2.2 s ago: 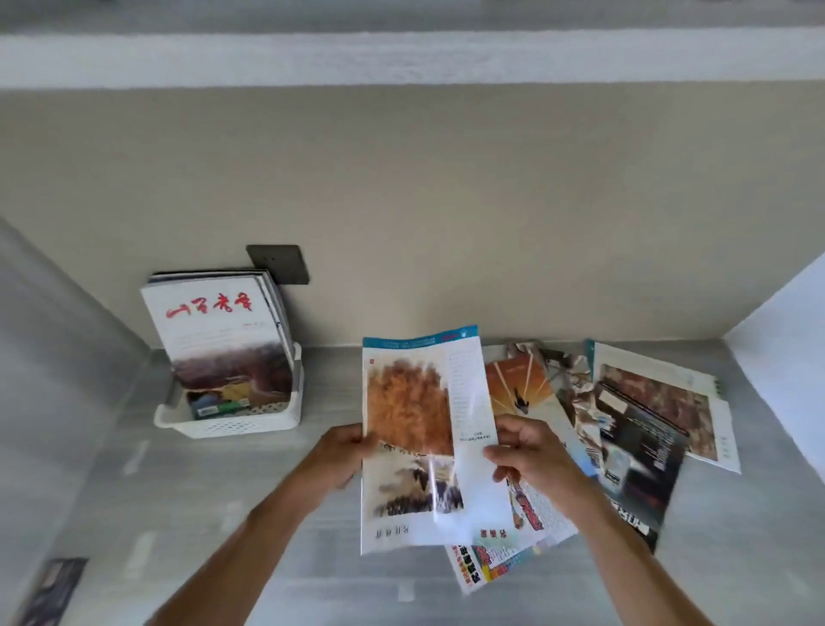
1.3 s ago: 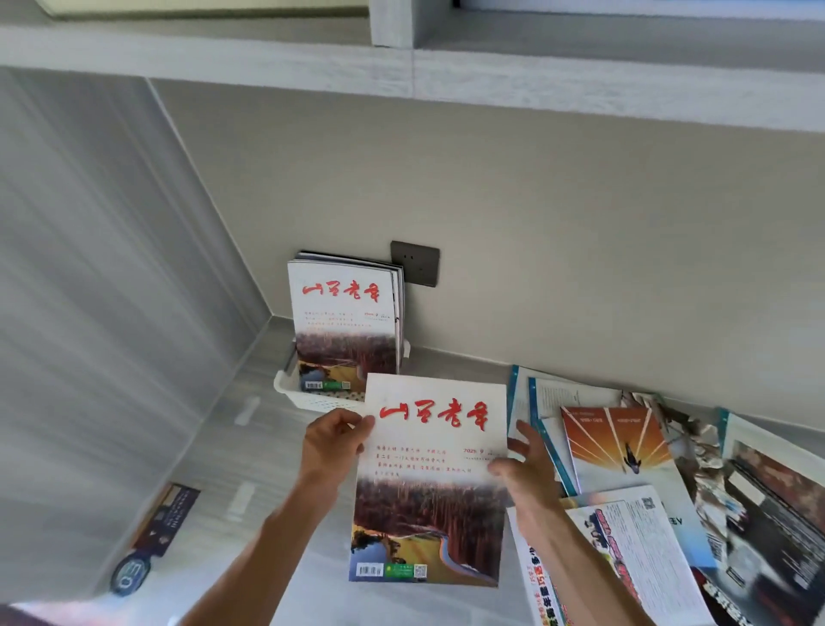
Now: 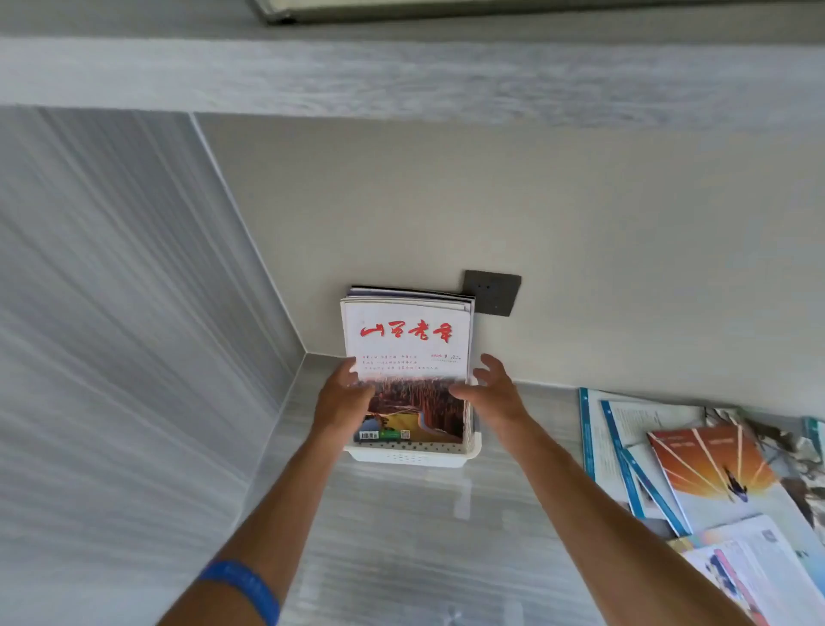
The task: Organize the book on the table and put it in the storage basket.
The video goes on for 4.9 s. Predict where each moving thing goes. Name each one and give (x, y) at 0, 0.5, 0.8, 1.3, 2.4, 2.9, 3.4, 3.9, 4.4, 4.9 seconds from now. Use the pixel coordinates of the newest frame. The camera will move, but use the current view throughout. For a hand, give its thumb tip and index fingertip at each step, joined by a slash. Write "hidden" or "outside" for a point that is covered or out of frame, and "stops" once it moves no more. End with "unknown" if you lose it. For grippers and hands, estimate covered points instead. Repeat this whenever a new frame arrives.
white magazine with red calligraphy and autumn forest cover: (407, 374) (405, 310) stops
magazine with woman on cover, pink title and black back: outside outside outside outside outside (661, 470) (479, 512) (403, 378) (401, 384) (411, 391)
magazine with red mountain cover and colorful advert back: (754, 581) (754, 581) outside (780, 620) (766, 608) stops
left hand: (374, 389)/(359, 359) (660, 569)/(654, 529) outside/(720, 601) outside outside/(802, 417) (597, 475)/(609, 480) (423, 482)/(430, 477) (346, 341)/(336, 339) (374, 381)/(352, 342) (586, 564)/(578, 519)
right hand: (448, 390)/(474, 357) outside/(716, 597) outside outside outside (741, 555)/(710, 499) (536, 477)/(540, 493) (464, 347)/(458, 358) (454, 374)/(454, 344) (662, 583)/(651, 563)

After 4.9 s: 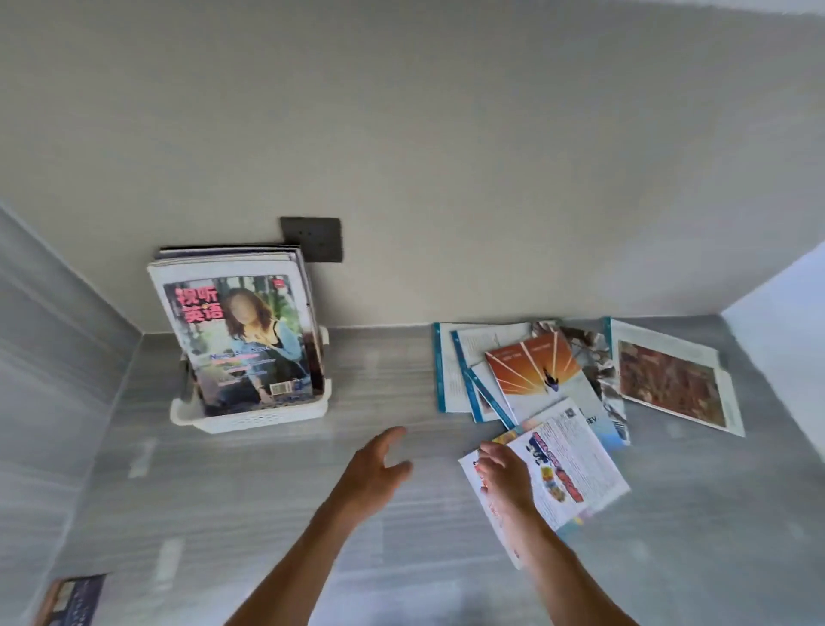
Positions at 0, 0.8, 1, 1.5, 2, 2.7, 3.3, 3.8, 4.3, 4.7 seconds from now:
magazine with red mountain cover and colorful advert back: (547, 478) (557, 479) (551, 445) (449, 436) (355, 436) (226, 333) (248, 346) (255, 347) stops
left hand: (418, 470)/(415, 435) (539, 529)/(530, 505) (509, 428)/(517, 448) (444, 461)/(437, 426) (292, 452)/(291, 438) (129, 309)/(137, 305) (194, 364)/(184, 338) (438, 413)/(428, 385) (516, 459)/(506, 431) (508, 471)/(501, 444)
right hand: (487, 470)/(481, 457) (608, 470)/(617, 478) (593, 439)/(593, 442) (539, 481)/(529, 451) (396, 426)/(390, 421) (278, 314)/(271, 316) (303, 362)/(289, 336) (527, 480)/(525, 464) (608, 442)/(615, 425) (583, 443)/(620, 434)

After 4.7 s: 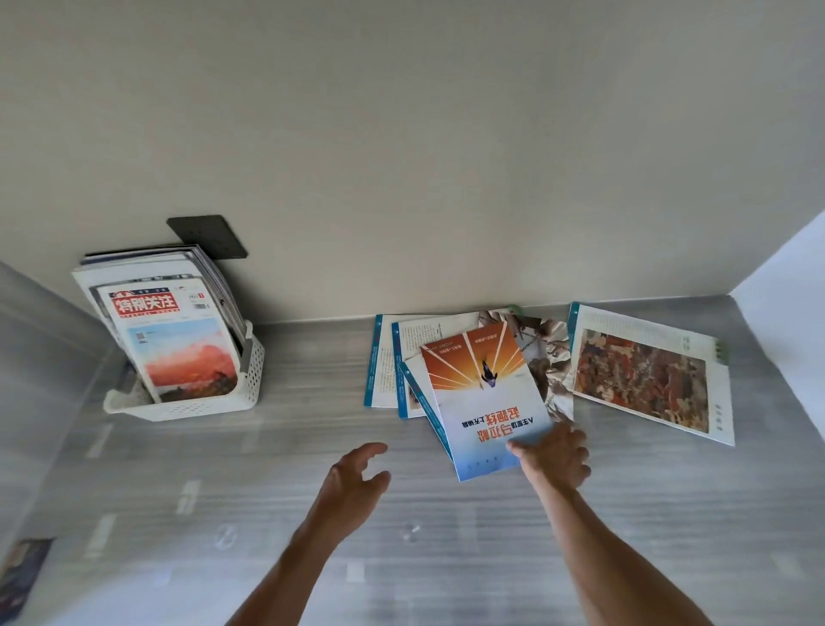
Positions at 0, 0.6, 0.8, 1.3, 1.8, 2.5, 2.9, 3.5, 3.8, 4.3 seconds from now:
magazine with pink field cover and orange-blue sunburst back: (489, 398) (406, 393) (375, 419) (244, 458) (142, 405) (155, 329) (167, 346) (177, 351) stops
magazine with illustration of girl surrounded by hands: (544, 358) (544, 358) (544, 358) (544, 358) (544, 358) (544, 358) (544, 358) (544, 358) (544, 358) (522, 376)
left hand: (385, 471)/(388, 442) (273, 394)/(299, 394) (276, 425)/(288, 422) (158, 442)/(179, 426) (47, 405)/(48, 408) (56, 330)/(66, 328) (89, 346)/(93, 340) (237, 408)/(245, 383) (357, 448)/(363, 418) (400, 469)/(403, 440)
right hand: (508, 444)/(557, 436) (481, 393)/(468, 375) (450, 390)/(442, 375) (228, 409)/(218, 392) (148, 351)/(138, 366) (172, 326)/(176, 317) (178, 348)/(194, 326) (299, 447)/(318, 422) (453, 478)/(473, 440) (501, 426)/(518, 385)

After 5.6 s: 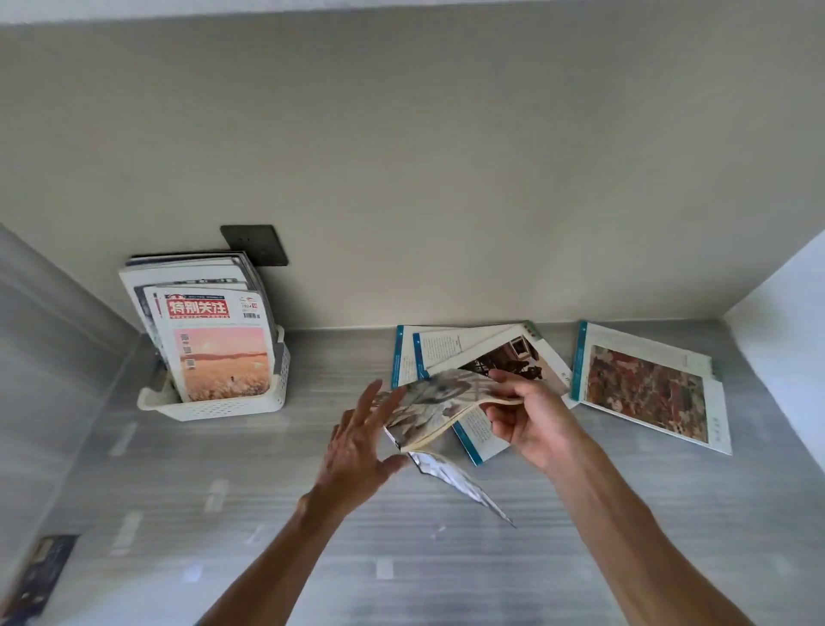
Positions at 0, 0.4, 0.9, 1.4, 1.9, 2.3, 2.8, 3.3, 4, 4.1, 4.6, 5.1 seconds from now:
magazine with illustration of girl surrounded by hands: (445, 413) (360, 410) (266, 437) (188, 334) (209, 355) (210, 346) stops
white magazine with red calligraphy and lotus cover: (509, 365) (509, 365) (509, 365) (509, 365) (509, 365) (509, 365) (503, 386) (494, 422) (475, 472) (465, 468) (358, 423) (272, 416)
left hand: (406, 450)/(406, 394) (303, 402)/(300, 414) (188, 438)/(184, 444) (91, 329)/(97, 334) (122, 355)/(125, 339) (265, 422)/(272, 401) (378, 436)/(385, 414) (405, 464)/(414, 448) (444, 562)/(448, 527) (452, 522)/(457, 497) (333, 412)/(330, 392) (179, 417)/(183, 401)
right hand: (490, 394)/(485, 376) (415, 342)/(386, 381) (280, 418)/(285, 427) (202, 306)/(199, 311) (218, 341)/(236, 318) (357, 439)/(359, 437) (469, 456)/(481, 430) (462, 539)/(481, 481) (494, 511)/(496, 516) (474, 495)/(472, 495) (367, 431)/(392, 386) (301, 408)/(294, 405)

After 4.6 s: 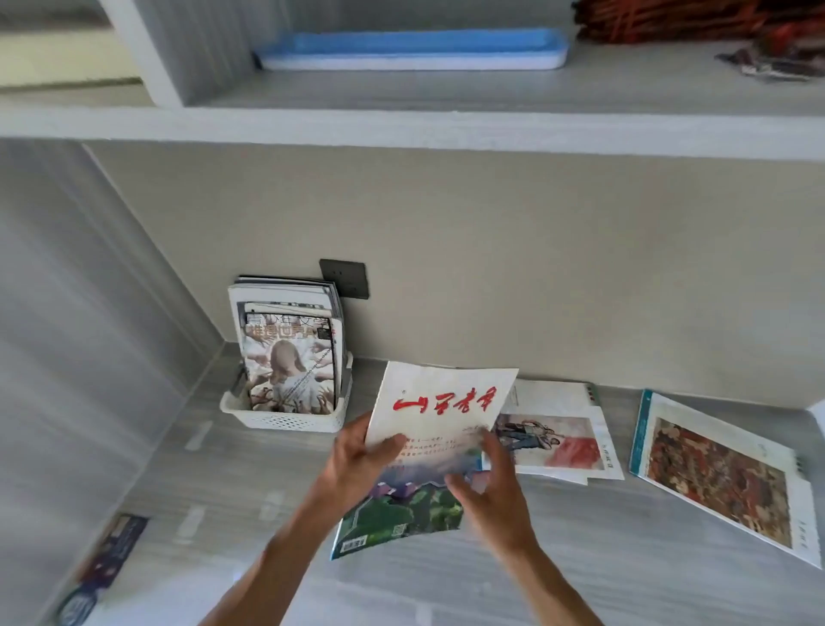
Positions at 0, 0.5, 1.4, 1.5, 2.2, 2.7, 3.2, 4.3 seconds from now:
white magazine with red calligraphy and lotus cover: (423, 458) (337, 437) (274, 361) (277, 365) (285, 356) stops
white magazine with red calligraphy and night bridge cover: (548, 430) (548, 430) (548, 430) (548, 430) (548, 430) (543, 429) (534, 479) (421, 430)
left hand: (411, 443)/(411, 424) (270, 425)/(276, 411) (186, 316)/(193, 317) (194, 321)/(200, 322) (397, 477)/(402, 438) (421, 517)/(423, 485) (452, 521)/(460, 471) (372, 419)/(382, 408)
right hand: (440, 468)/(464, 428) (373, 434)/(368, 430) (300, 333)/(297, 340) (306, 339)/(302, 341) (474, 502)/(480, 480) (491, 479)/(499, 440) (502, 507)/(496, 493) (411, 400)/(413, 375)

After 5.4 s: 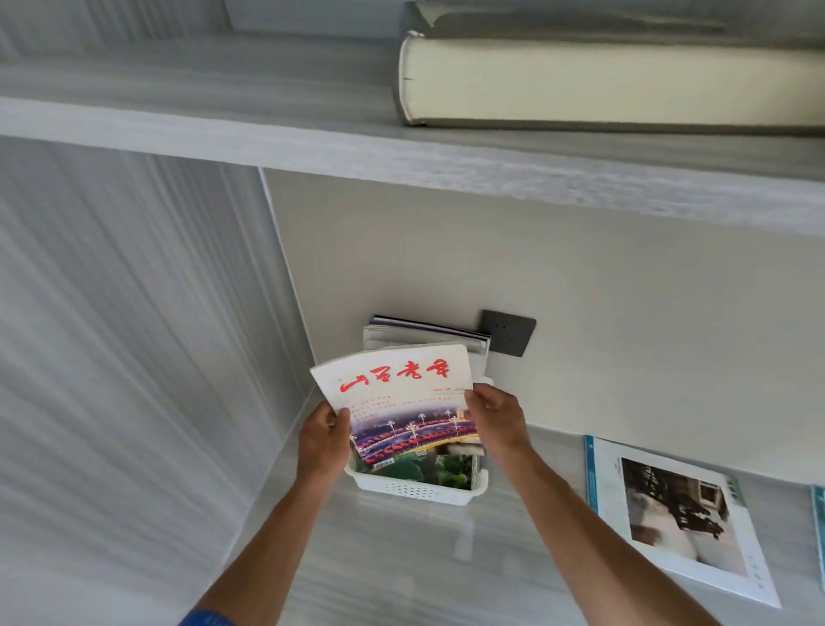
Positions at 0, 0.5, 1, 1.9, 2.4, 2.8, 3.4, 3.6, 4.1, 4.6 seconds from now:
white magazine with red calligraphy and night bridge cover: (404, 404) (424, 413) (425, 413) (425, 413) (425, 413) (425, 413) (425, 413) (425, 413) hidden hidden
white magazine with red calligraphy and lotus cover: (677, 516) (677, 516) (677, 516) (637, 498) (625, 499) (575, 508) (426, 393) (422, 405) (417, 414) (417, 414)
left hand: (345, 407)/(350, 407) (431, 478)/(422, 439) (647, 607)/(619, 554) outside/(671, 596) (616, 557)/(639, 542) (576, 514)/(573, 503) (371, 365)/(367, 351) (362, 374)/(360, 366) (420, 439)/(407, 393) outside
right hand: (466, 390)/(456, 391) (527, 504)/(535, 482) outside/(767, 616) (749, 554)/(734, 534) (743, 576)/(705, 526) (663, 534)/(659, 489) (494, 403)/(482, 407) (485, 406)/(478, 410) (514, 463)/(521, 452) outside

